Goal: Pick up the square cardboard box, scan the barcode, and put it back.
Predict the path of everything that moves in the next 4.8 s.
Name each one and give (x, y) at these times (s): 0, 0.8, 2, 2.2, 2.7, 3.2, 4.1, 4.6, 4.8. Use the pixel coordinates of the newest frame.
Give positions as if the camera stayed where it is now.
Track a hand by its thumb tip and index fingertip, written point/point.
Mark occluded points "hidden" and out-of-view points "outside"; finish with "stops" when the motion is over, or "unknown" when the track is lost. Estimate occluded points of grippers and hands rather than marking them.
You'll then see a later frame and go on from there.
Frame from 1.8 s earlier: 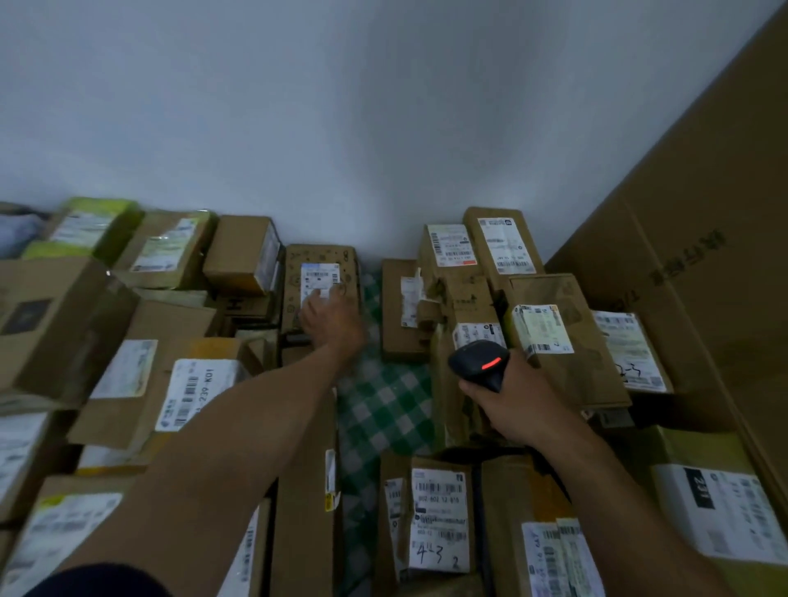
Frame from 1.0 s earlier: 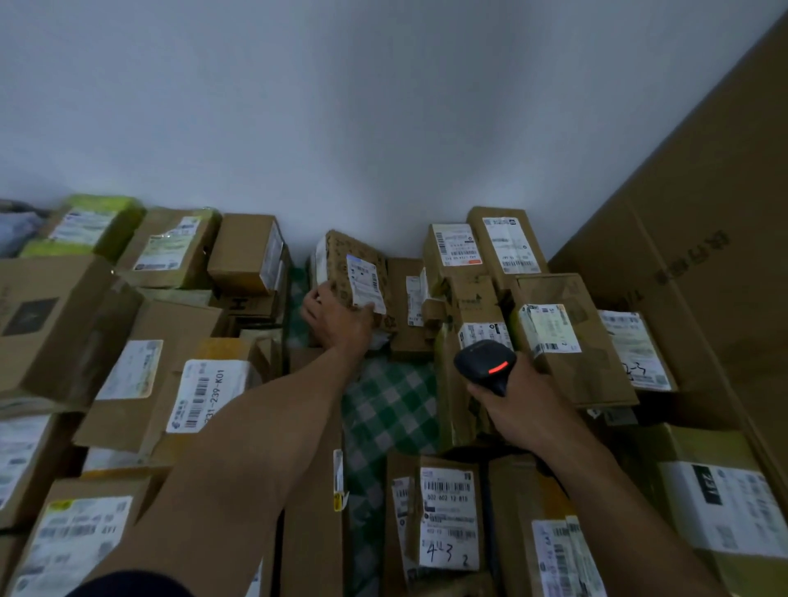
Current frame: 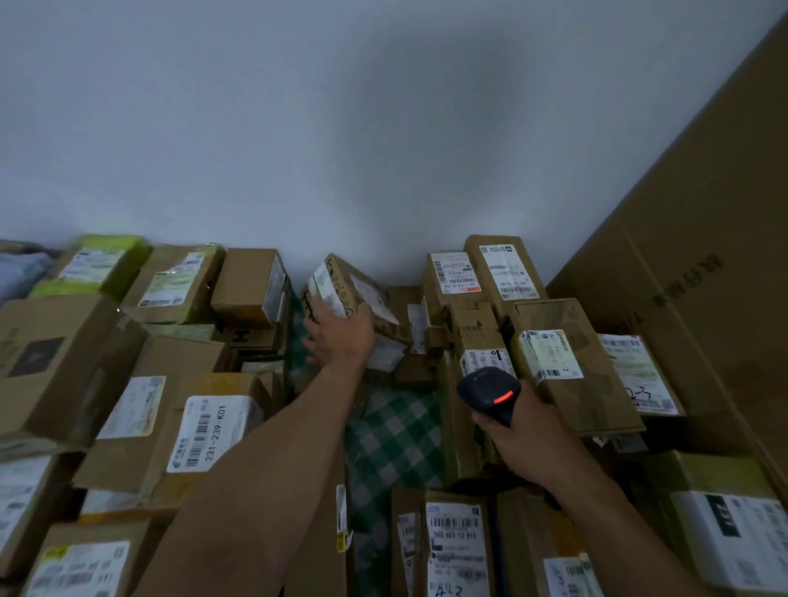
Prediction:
black handheld barcode scanner: (489, 393) (602, 516) outside outside outside (626, 398) (597, 422) (583, 400) (582, 409)
doodle-patterned cardboard box: (355, 308) (458, 456) (395, 464) (395, 467) (389, 379) (509, 242) (497, 243) (514, 253) (518, 261)
left hand: (365, 304)/(318, 296) (426, 564)/(368, 464) (407, 589)/(304, 430) (410, 588)/(303, 429) (379, 439)/(306, 362) (489, 235)/(462, 244) (487, 239)/(468, 252) (529, 265)/(480, 246) (541, 274)/(477, 255)
right hand: (472, 412)/(499, 380) (542, 559)/(592, 476) outside outside outside (592, 426)/(621, 373) (575, 448)/(587, 413) (558, 422)/(575, 391) (555, 429)/(571, 396)

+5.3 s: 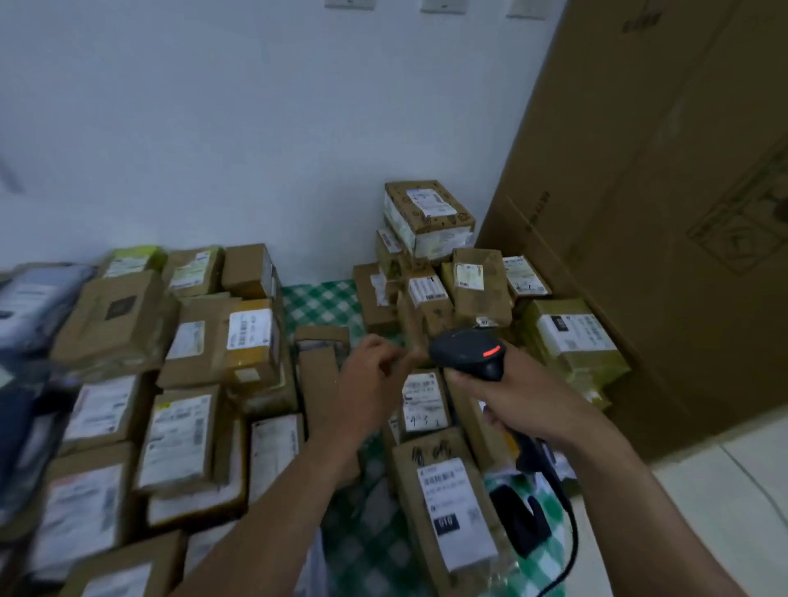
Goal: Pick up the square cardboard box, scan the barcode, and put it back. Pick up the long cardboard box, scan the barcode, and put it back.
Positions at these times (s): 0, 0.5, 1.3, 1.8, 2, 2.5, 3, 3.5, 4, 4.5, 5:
black handheld barcode scanner: (469, 352) (380, 402) (416, 417) (406, 423) (399, 435) (421, 437) (414, 439) (409, 446) (491, 426) (477, 435) (432, 426)
long cardboard box marked 2-2: (323, 396) (323, 408) (330, 408) (361, 390) (364, 389) (369, 385) (380, 385) (375, 393) (424, 432) (443, 426) (432, 391)
long cardboard box with printed logo and end label: hidden hidden hidden (277, 443) (277, 443) (277, 443) (277, 443) (277, 443) (277, 443) (277, 443) (310, 426)
left hand: (417, 353)/(412, 365) (338, 473)/(327, 445) (354, 458)/(322, 422) (360, 457)/(329, 402) (341, 407)/(333, 391) (335, 411)/(322, 389) (343, 405)/(326, 374) (341, 411)/(320, 380) (409, 429)/(410, 415) (436, 431)/(436, 438) (349, 457)/(341, 424)
right hand: (450, 370)/(449, 346) (363, 423)/(367, 421) (396, 427)/(397, 427) (388, 446)/(393, 413) (385, 464)/(389, 418) (406, 469)/(412, 418) (401, 475)/(410, 414) (398, 482)/(403, 414) (473, 455)/(484, 413) (459, 460)/(474, 422) (414, 452)/(429, 415)

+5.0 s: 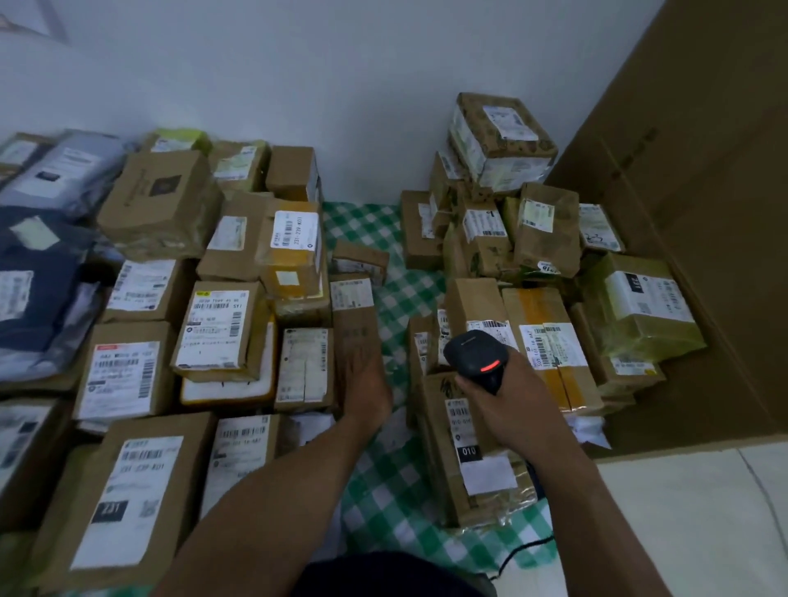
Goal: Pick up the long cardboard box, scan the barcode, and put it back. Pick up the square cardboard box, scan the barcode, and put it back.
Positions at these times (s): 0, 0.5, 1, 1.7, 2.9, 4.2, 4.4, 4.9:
black handheld barcode scanner: (477, 358) (476, 363) (475, 361) (512, 336) (540, 331) (446, 303) (442, 286) (453, 260)
long cardboard box with printed logo and end label: (356, 332) (371, 315) (385, 304) (388, 348) (422, 319) (531, 302) stops
left hand: (379, 376)/(375, 344) (399, 376)/(348, 331) (388, 370)/(356, 317) (346, 346)/(356, 301) (372, 338)/(385, 304) (380, 293)/(376, 271) (379, 279)/(371, 256) (386, 274)/(380, 259)
right hand: (455, 379)/(475, 348) (455, 379)/(471, 345) (453, 380)/(471, 347) (482, 363)/(502, 323) (509, 355)/(531, 313) (425, 313)/(436, 297) (418, 292)/(433, 284) (438, 268)/(442, 267)

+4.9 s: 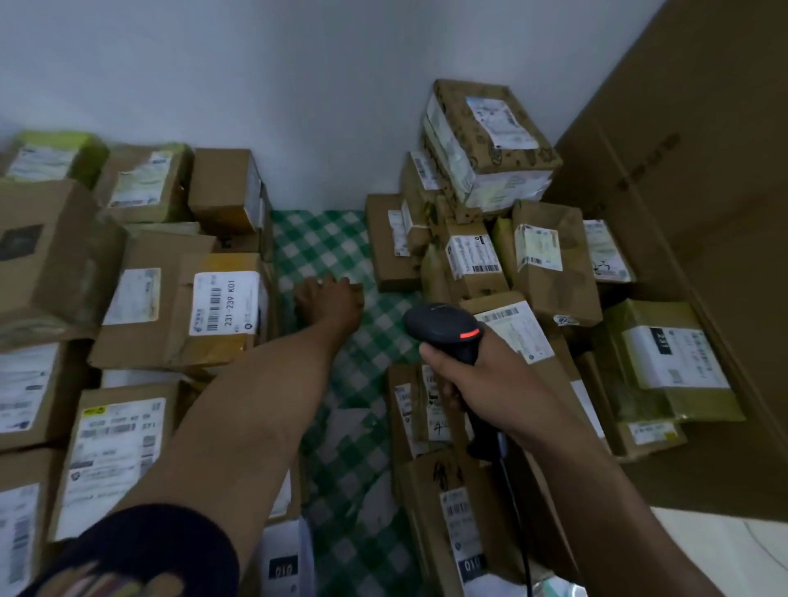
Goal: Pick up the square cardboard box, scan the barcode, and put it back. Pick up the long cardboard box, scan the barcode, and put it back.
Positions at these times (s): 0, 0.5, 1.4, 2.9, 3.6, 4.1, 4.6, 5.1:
black handheld barcode scanner: (445, 330) (487, 343) (549, 465) outside outside (686, 458) (743, 531) outside
long cardboard box with printed logo and end label: (536, 369) (536, 369) (536, 369) (536, 369) (565, 447) (525, 429) (542, 433) (542, 433)
small box with red-cornered label: (323, 295) (388, 335) (403, 424) (588, 355) (606, 431) stops
left hand: (355, 309)/(346, 288) (380, 331)/(361, 290) (397, 449)/(327, 375) (595, 394)/(575, 289) (634, 387)/(588, 303) (559, 426)/(511, 357) (573, 471)/(491, 398) outside/(303, 562)
right hand: (426, 344)/(429, 336) (460, 357)/(470, 329) (502, 493)/(509, 449) (747, 504)/(739, 468) (767, 491)/(743, 457) (668, 476)/(656, 446) (716, 550)/(693, 506) outside

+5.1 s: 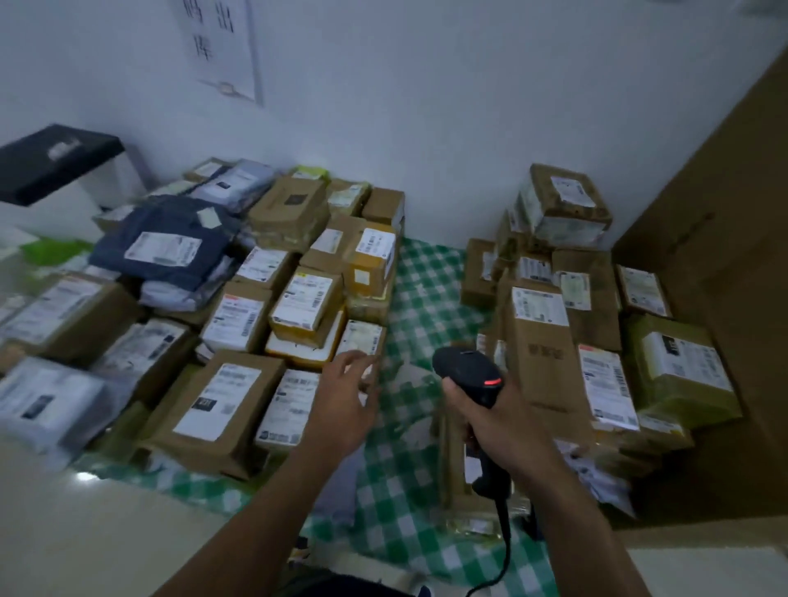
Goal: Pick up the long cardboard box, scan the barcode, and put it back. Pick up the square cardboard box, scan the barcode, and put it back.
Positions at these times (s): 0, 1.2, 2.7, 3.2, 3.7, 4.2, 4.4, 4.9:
black handheld barcode scanner: (469, 373) (437, 257) (376, 249) (368, 248) (459, 284) (476, 297) (476, 297) (474, 288)
small square box with orange tape: (371, 256) (371, 251) (351, 219) (346, 219) (427, 256) (453, 282) (460, 299) (458, 284)
left hand: (376, 387)/(377, 361) (352, 287)/(354, 232) (342, 213)/(338, 204) (340, 219)/(334, 204) (425, 262)/(415, 245) (452, 297)/(443, 299) (454, 312)/(453, 317) (457, 312)/(457, 311)
right hand: (446, 381)/(448, 376) (415, 251)/(435, 252) (354, 263)/(372, 242) (351, 261)/(362, 237) (437, 293)/(443, 290) (456, 301)/(467, 300) (458, 302)/(467, 299) (453, 291)/(468, 285)

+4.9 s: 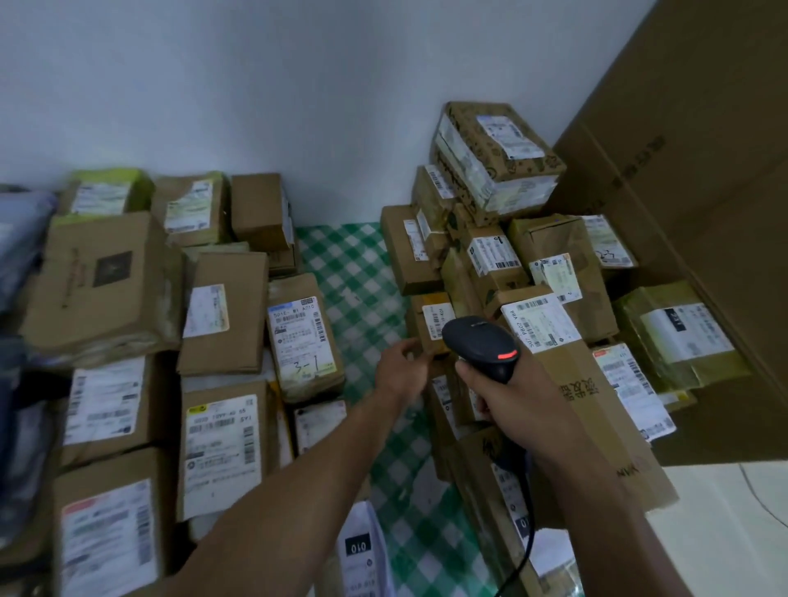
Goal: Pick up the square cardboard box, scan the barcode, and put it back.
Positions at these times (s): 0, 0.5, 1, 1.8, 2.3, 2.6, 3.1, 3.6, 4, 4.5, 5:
black handheld barcode scanner: (481, 346) (430, 367) (435, 377) (446, 379) (477, 399) (467, 405) (465, 427) (481, 396) (500, 274) (468, 254) (454, 259)
taped box with blue-cornered label marked 3-1: (303, 337) (296, 318) (330, 327) (357, 351) (372, 358) (356, 334) (361, 316) (352, 304) (390, 229) (404, 220) (408, 215)
left hand: (434, 346)/(429, 339) (336, 352)/(325, 324) (358, 366)/(315, 348) (376, 418)/(347, 368) (371, 459)/(316, 376) (370, 416)/(316, 344) (376, 396)/(313, 322) (366, 368)/(333, 315) (396, 253)/(382, 232) (425, 252)/(405, 223) (415, 240)/(398, 224)
right hand: (455, 361)/(467, 340) (408, 389)/(417, 356) (411, 398)/(418, 369) (401, 429)/(423, 370) (436, 442)/(453, 396) (431, 439)/(448, 389) (426, 449)/(435, 419) (448, 416)/(456, 389) (473, 286)/(471, 289) (447, 261)/(452, 258) (432, 267)/(438, 260)

